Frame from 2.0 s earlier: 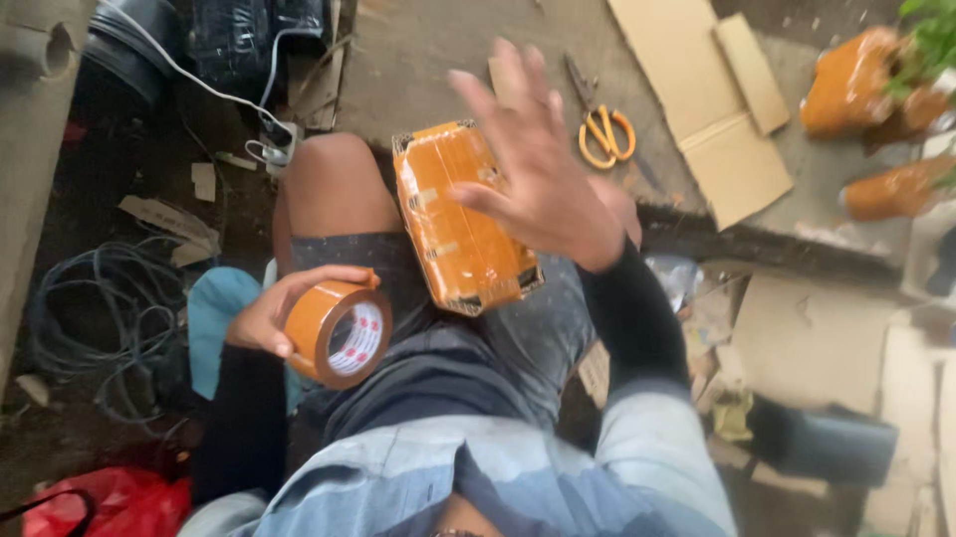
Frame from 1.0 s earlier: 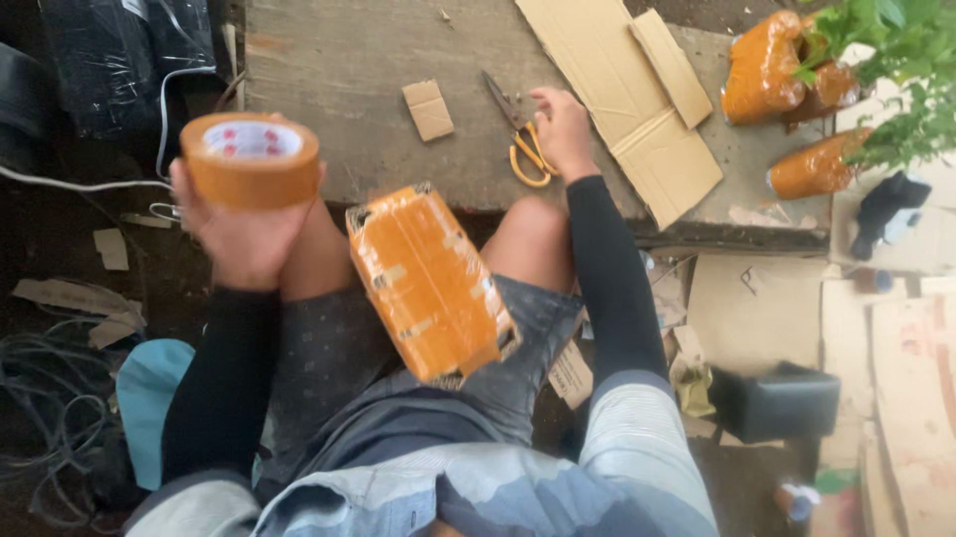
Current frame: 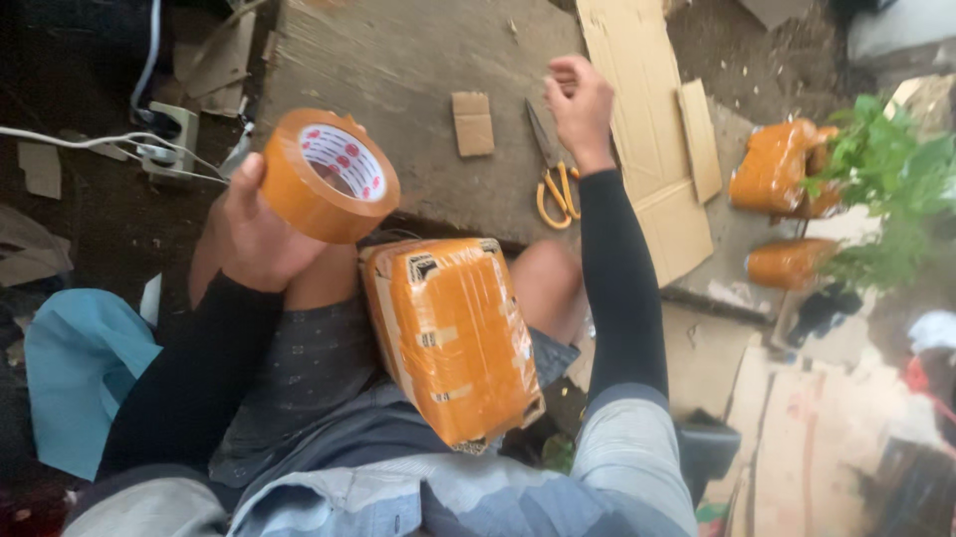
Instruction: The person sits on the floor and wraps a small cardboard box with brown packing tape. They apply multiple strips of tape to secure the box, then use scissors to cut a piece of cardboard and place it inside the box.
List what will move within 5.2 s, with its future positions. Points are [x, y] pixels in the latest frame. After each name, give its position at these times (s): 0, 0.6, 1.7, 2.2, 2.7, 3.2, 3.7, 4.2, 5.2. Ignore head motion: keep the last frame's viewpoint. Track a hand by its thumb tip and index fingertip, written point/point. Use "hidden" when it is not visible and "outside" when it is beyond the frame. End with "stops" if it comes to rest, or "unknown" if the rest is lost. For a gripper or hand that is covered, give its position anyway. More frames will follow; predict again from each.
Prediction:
roll of brown packing tape: [330, 175] [328, 168] [347, 172] [351, 169] [367, 182] [347, 174] [351, 170] [371, 195] [320, 93]
left hand: [247, 158]/[332, 124] [251, 152]/[336, 125] [286, 153]/[349, 122] [293, 155]/[348, 119] [324, 165]/[364, 129] [305, 158]/[353, 117] [305, 158]/[349, 115] [327, 182]/[364, 145] [366, 125]/[364, 14]
right hand: [549, 78]/[551, 66] [514, 50]/[506, 41] [489, 83]/[484, 75] outside [508, 112]/[500, 102] [428, 96]/[430, 98] [514, 6]/outside [566, 233]/[566, 221] [635, 267]/[647, 263]

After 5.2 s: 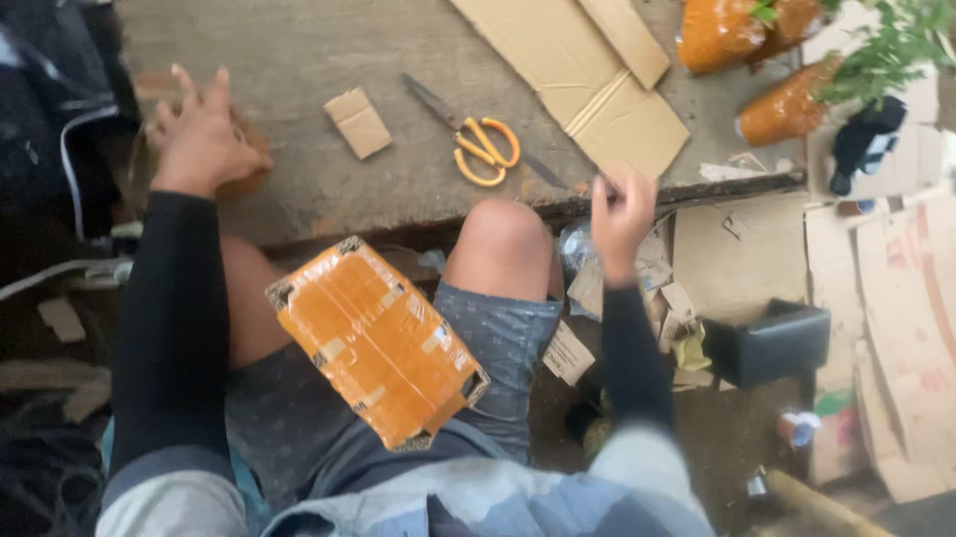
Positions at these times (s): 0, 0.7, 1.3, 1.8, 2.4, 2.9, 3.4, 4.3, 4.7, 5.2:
roll of brown packing tape: [209, 157] [232, 138] stops
long taped cardboard box: [378, 343] [373, 324] [682, 430] [620, 305] [459, 268] [264, 346] [444, 180] [407, 364] [431, 303] [431, 269]
left hand: [272, 165]/[218, 64] [252, 271]/[337, 227] [754, 483]/[778, 343] [294, 208]/[340, 206] [437, 270]/[430, 211] [349, 379]/[284, 278] unknown
right hand: [601, 184]/[612, 175] [504, 310]/[502, 293] [691, 517]/[821, 490] [735, 439]/[793, 413] [668, 342]/[658, 294] [594, 256]/[556, 223] [507, 215]/[470, 214] [508, 433]/[527, 264] [508, 353]/[531, 198] [424, 264]/[413, 164]

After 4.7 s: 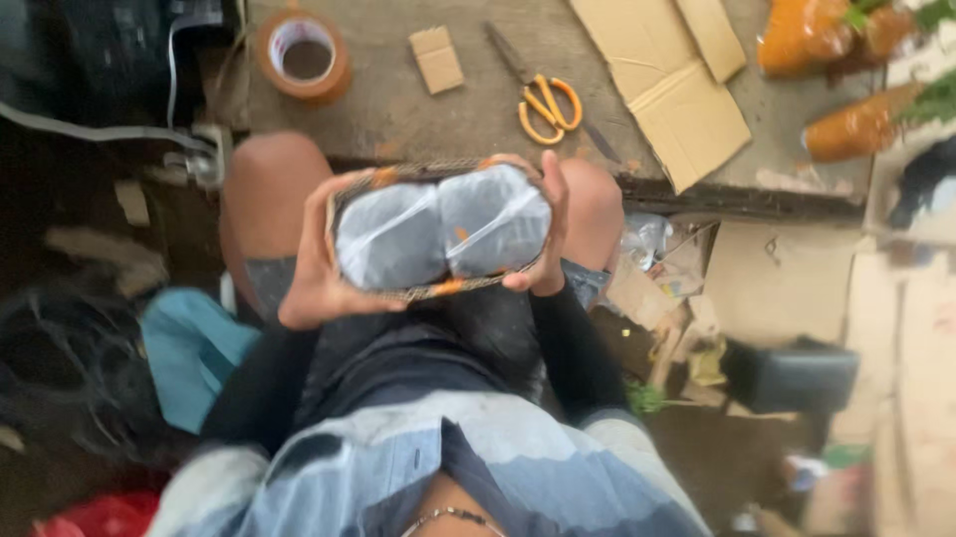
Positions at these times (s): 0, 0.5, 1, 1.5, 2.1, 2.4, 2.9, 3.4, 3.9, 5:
long taped cardboard box: [441, 230] [445, 181] [445, 181] [445, 181] [445, 181] [445, 181] [445, 181] [447, 237] [430, 190] [430, 190]
orange-handled scissors: [539, 92] [539, 92] [539, 92] [539, 92] [537, 83] [539, 82] [571, 1] [561, 2] [506, 20] [585, 33]
short rectangular cardboard strip: [713, 37] [713, 37] [713, 37] outside outside outside [492, 5] [532, 31] hidden [479, 16]
left hand: [401, 310]/[352, 177] [491, 304]/[427, 129] [457, 255]/[405, 112] [276, 99]/[285, 91] outside outside [449, 26]/outside [491, 182]/[498, 196] [442, 93]/[456, 65] [413, 16]/[421, 12]
right hand: [502, 293]/[552, 154] [439, 178]/[448, 86] [635, 42]/[682, 11] [737, 11]/outside [550, 99]/[560, 76] [546, 113]/[564, 85] [529, 23]/[542, 29] [533, 35]/[572, 4] [493, 9]/outside [538, 28]/[540, 13]

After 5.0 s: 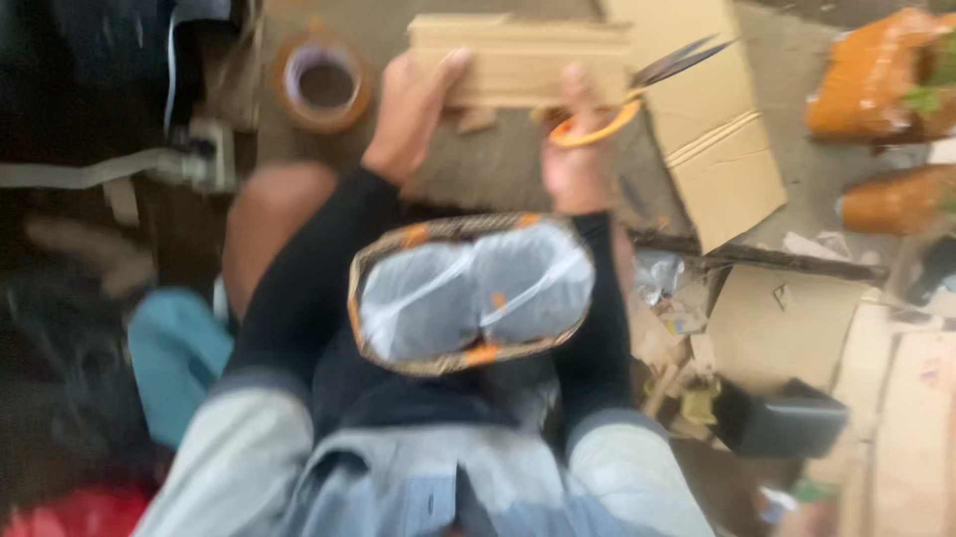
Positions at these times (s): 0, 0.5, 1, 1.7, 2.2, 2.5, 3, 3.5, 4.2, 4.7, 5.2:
orange-handled scissors: [630, 98] [630, 112] [503, 124] [706, 223] [693, 232] [652, 225] [714, 260] [651, 238] [626, 18] [500, 99] [484, 112]
short rectangular cardboard strip: [520, 63] [548, 66] [329, 59] [490, 154] [547, 241] [504, 261] [495, 280] [485, 287] [447, 27] [378, 6] [383, 19]
left hand: [454, 66]/[461, 57] [438, 84]/[474, 56] [382, 11]/[407, 10] [448, 250]/[436, 198] [407, 374]/[355, 248] [417, 343]/[404, 276] [407, 344]/[402, 286] [405, 347]/[400, 290] [487, 74]/[498, 49] [429, 20]/[440, 5] [430, 33]/[441, 21]
right hand: [582, 87]/[585, 70] [602, 87]/[598, 67] [495, 110]/[482, 131] [662, 207]/[669, 133] [635, 249]/[638, 232] [603, 248]/[631, 234] [633, 270]/[666, 242] [592, 282]/[620, 253] [555, 42]/outside [489, 116]/[481, 114] [456, 120]/[467, 105]

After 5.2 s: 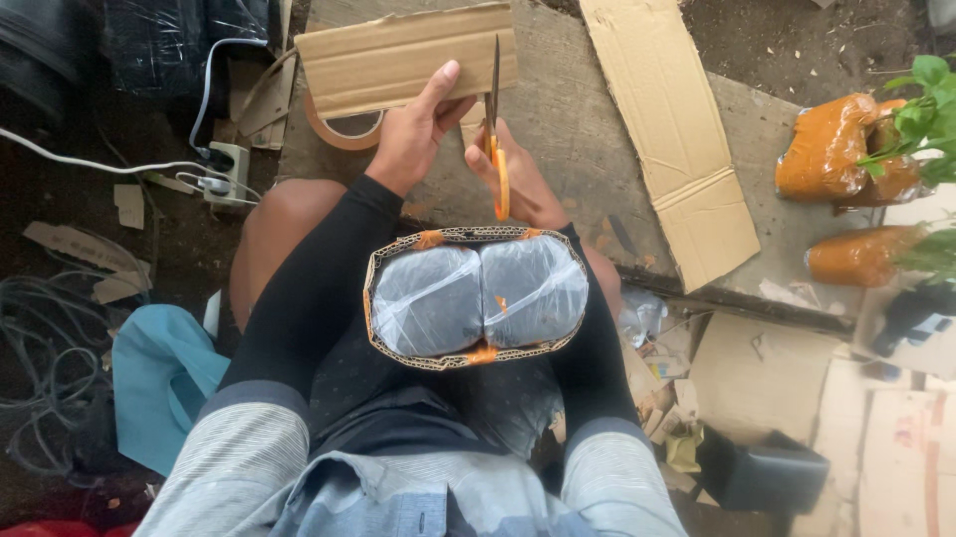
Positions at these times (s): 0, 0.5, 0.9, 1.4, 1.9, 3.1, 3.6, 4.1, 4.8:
orange-handled scissors: [494, 142] [495, 135] [485, 131] [491, 138] [505, 136] [493, 144] [522, 128] [515, 145] [592, 127]
short rectangular cardboard strip: [406, 60] [409, 58] [399, 62] [405, 73] [385, 62] [414, 66] [453, 103] [452, 114] [497, 109]
left hand: [449, 74]/[458, 65] [453, 75]/[461, 66] [437, 64]/[444, 65] [447, 83]/[451, 73] [437, 80]/[433, 64] [437, 72]/[436, 58] [460, 93]/[454, 77] [467, 102]/[448, 89] [480, 134]/[468, 100]
right hand: [467, 149]/[476, 140] [478, 136]/[477, 151] [461, 136]/[476, 162] [479, 136]/[483, 153] [490, 131]/[490, 156] [473, 135]/[485, 148] [506, 127]/[503, 133] [492, 148]/[515, 156] [541, 115]/[554, 112]

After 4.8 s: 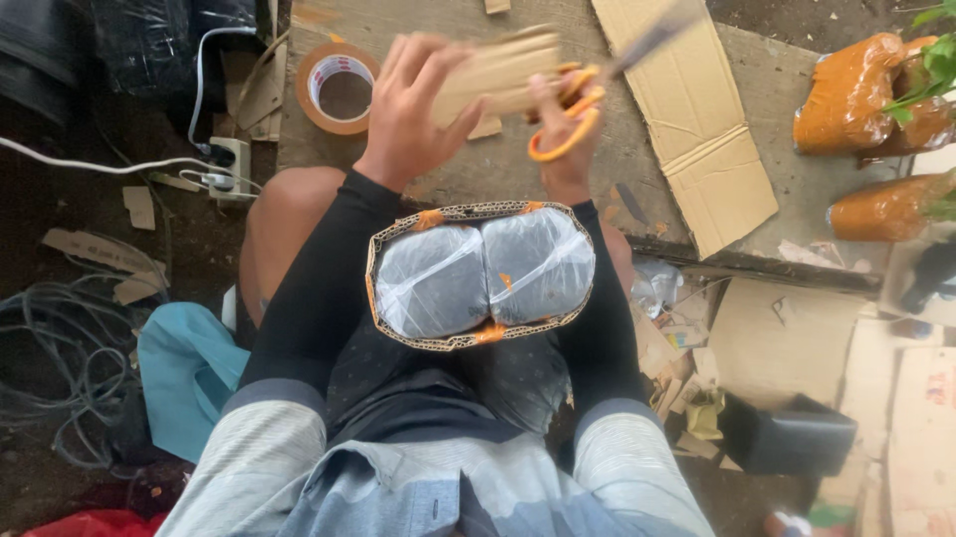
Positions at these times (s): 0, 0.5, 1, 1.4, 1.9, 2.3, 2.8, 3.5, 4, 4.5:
orange-handled scissors: [595, 90] [513, 107] [503, 119] [512, 107] [604, 85] [534, 110] [532, 110] [599, 84] [580, 92] [500, 114]
short rectangular cardboard strip: [493, 78] [402, 41] [424, 50] [422, 45] [477, 85] [459, 74] [463, 78] [491, 91] [477, 48] [433, 46]
left hand: [476, 105]/[462, 69] [416, 47]/[422, 40] [432, 52]/[438, 43] [426, 50]/[422, 28] [451, 122]/[467, 91] [444, 62]/[433, 68] [451, 68]/[424, 83] [449, 65]/[419, 55] [477, 86]/[481, 64] [402, 31]/[410, 19]
right hand: [540, 81]/[554, 77] [493, 101]/[487, 104] [478, 115]/[496, 124] [495, 103]/[492, 123] [569, 75]/[561, 85] [516, 109]/[521, 119] [519, 110]/[517, 121] [546, 83]/[567, 86] [521, 94]/[538, 83] [486, 113]/[485, 124]

